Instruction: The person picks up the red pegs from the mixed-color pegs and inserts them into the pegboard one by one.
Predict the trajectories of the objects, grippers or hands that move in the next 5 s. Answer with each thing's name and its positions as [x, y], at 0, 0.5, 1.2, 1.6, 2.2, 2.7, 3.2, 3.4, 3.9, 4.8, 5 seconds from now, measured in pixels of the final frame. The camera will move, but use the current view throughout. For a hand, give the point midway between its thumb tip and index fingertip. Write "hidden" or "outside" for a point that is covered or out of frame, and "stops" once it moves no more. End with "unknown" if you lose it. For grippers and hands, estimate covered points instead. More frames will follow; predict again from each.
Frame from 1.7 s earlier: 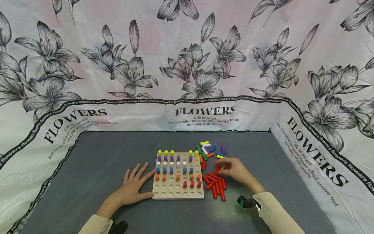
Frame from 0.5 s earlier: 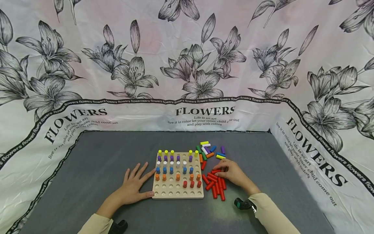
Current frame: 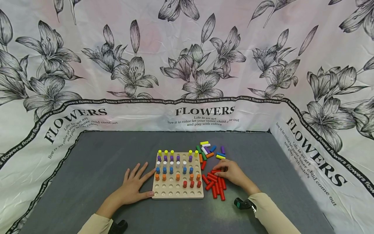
red cylindrical peg: [216, 172] [216, 172] [215, 167] [212, 166] [205, 165] [200, 167] [195, 167] [193, 168] [189, 170] [183, 174] [182, 174]
right hand: [216, 171] [216, 171] [215, 166] [212, 166] [207, 166] [201, 167] [196, 168] [194, 168] [190, 170] [184, 174] [183, 175]

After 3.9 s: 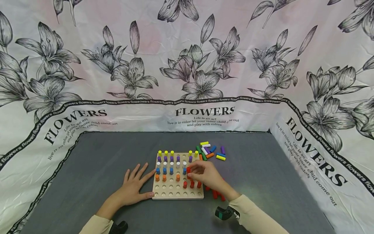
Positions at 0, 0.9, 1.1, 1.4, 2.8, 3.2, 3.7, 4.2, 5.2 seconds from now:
red cylindrical peg: [189, 170] [183, 174] [182, 175] [181, 176] [178, 182] [178, 183] stops
right hand: [190, 171] [184, 174] [183, 175] [182, 177] [180, 182] [180, 183] [180, 183] [180, 183] [187, 176]

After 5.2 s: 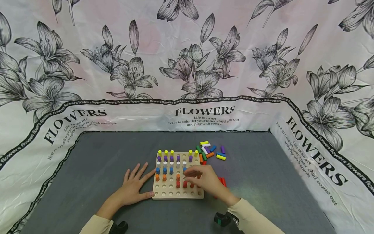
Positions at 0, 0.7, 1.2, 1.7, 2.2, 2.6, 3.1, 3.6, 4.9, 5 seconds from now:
right hand: [187, 176] [205, 167] [214, 170] [214, 172] stops

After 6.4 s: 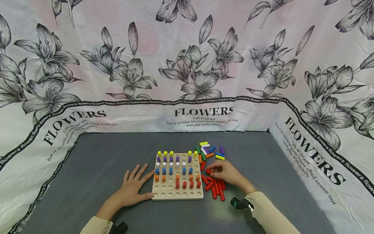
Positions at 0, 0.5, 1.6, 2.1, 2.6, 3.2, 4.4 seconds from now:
red cylindrical peg: [209, 172] [205, 170] [194, 172] [190, 172] [186, 173] [182, 174] [175, 178]
right hand: [211, 171] [207, 171] [195, 173] [192, 173] [188, 173] [183, 174] [176, 178]

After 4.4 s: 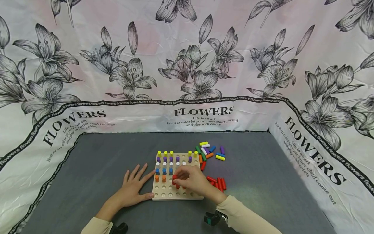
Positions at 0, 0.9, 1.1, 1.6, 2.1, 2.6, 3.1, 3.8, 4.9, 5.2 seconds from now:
red cylindrical peg: [175, 178] [172, 181] [171, 182] [171, 183] stops
right hand: [176, 178] [174, 182] [174, 182] [174, 182] [173, 183] [174, 184] [173, 185] [173, 185] [185, 169] [194, 163]

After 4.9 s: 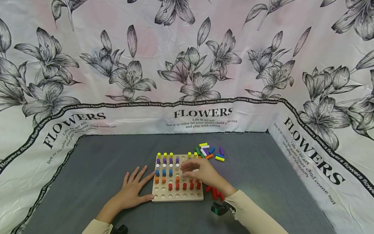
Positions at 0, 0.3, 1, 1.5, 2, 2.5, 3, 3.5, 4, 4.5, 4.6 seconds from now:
right hand: [185, 170] [193, 164] [205, 164] [205, 167] [204, 169] [205, 169] [205, 168] [207, 165] [203, 165] [198, 166] [198, 166]

